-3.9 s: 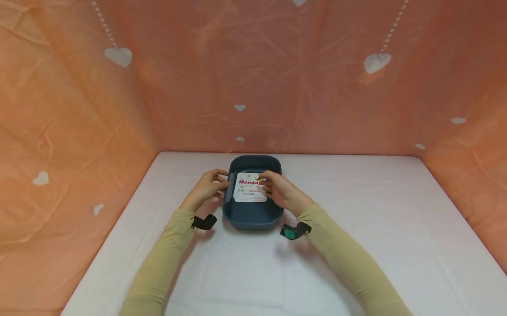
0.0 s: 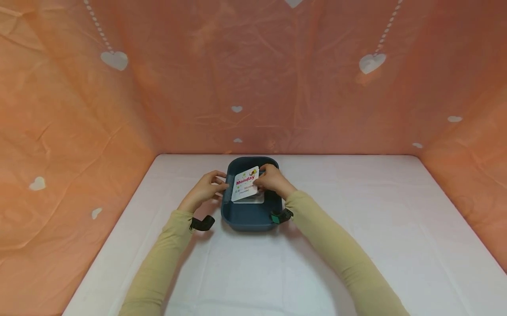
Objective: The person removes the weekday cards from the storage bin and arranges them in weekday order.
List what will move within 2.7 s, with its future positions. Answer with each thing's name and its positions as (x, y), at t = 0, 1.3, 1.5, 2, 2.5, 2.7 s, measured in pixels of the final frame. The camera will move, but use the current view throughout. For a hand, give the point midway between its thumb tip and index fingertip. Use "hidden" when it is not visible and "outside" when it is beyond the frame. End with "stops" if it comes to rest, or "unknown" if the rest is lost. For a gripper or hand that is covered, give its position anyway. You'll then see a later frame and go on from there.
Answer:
Monday flashcard: (246, 183) (249, 184) (249, 183) (250, 176) (255, 170) (260, 165)
right hand: (254, 175) (260, 177) (261, 176) (263, 177) (268, 173) (273, 171)

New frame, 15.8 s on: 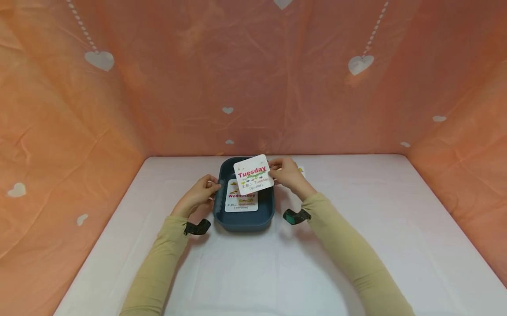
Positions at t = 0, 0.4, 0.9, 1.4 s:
Tuesday flashcard: (253, 174) (276, 165) (299, 163) (315, 169)
right hand: (265, 169) (288, 161) (312, 161) (327, 168)

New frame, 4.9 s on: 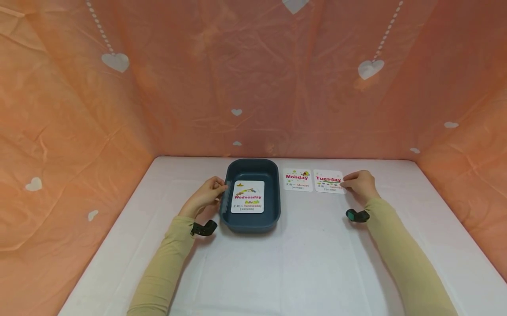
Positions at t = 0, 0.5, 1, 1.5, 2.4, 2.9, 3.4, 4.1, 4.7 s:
right hand: (340, 182) (329, 169) (299, 161) (274, 167) (253, 180) (256, 181) (255, 180) (249, 180) (254, 180)

